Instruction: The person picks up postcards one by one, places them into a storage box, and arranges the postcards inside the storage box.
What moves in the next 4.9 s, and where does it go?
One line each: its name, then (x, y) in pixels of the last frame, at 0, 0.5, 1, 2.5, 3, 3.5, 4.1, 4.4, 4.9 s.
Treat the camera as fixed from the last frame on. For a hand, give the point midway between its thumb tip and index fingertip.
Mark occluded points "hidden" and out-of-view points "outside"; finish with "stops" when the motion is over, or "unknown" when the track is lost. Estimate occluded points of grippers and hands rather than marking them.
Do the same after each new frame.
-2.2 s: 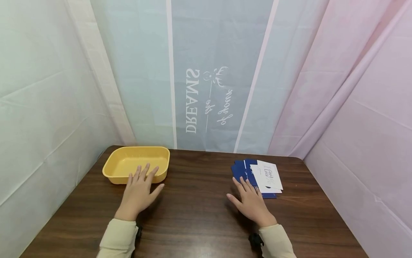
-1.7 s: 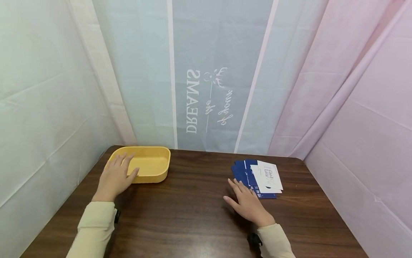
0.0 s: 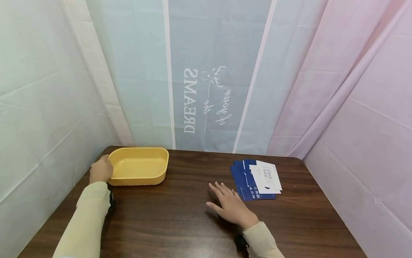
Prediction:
yellow plastic storage box: (136, 166) (142, 169) (154, 174) (195, 194) (203, 197) stops
left hand: (106, 159) (109, 161) (125, 165) (164, 182) (172, 185) stops

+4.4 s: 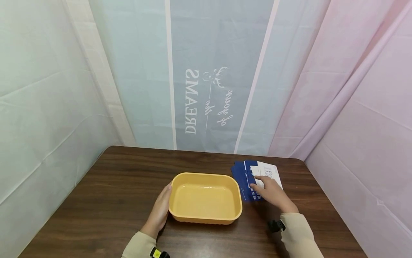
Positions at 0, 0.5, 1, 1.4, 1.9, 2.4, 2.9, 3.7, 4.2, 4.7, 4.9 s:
white Good Luck postcard: (269, 173) (269, 173) (269, 176) (269, 176) (270, 177) (270, 175) (273, 173) (263, 170) (248, 172) (227, 180) (219, 184)
right hand: (257, 182) (270, 178) (277, 177) (279, 181) (278, 181) (282, 178) (284, 175) (276, 163) (258, 161) (234, 168) (225, 174)

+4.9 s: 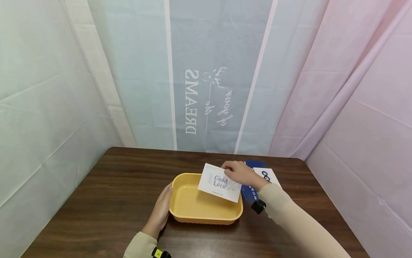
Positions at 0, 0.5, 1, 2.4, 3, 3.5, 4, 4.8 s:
white Good Luck postcard: (220, 183) (210, 190) (208, 194) stops
right hand: (225, 173) (215, 182) (211, 190) (212, 187) (235, 168) (257, 175) (276, 182) (280, 183)

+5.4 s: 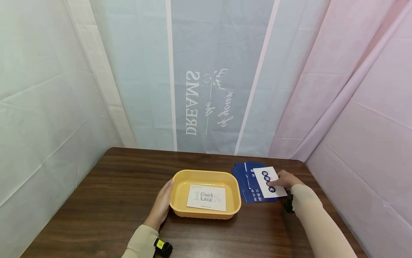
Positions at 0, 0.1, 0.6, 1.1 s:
white postcard with four blue circles: (270, 182) (270, 181) (273, 173) (261, 168)
right hand: (278, 185) (278, 183) (281, 171) (271, 163)

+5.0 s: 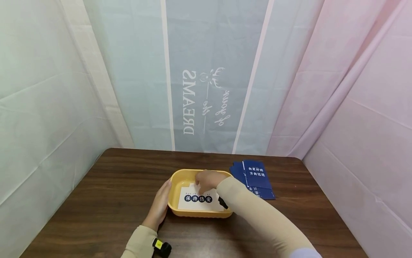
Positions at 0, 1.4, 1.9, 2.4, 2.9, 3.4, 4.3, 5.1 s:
blue postcard with two lines of white text: (257, 174) (257, 174) (257, 174) (257, 174) (258, 173) (259, 173) hidden (251, 163)
right hand: (200, 193) (230, 164) (256, 170) (267, 174) stops

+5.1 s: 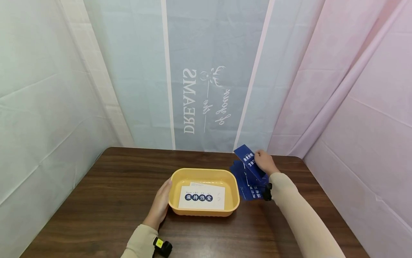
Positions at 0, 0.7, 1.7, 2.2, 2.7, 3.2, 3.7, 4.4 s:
blue postcard with two lines of white text: (250, 162) (221, 164) (211, 193) (212, 195) stops
right hand: (260, 154) (228, 154) (212, 183) (215, 189) (216, 191) (216, 192) (217, 193) (218, 187)

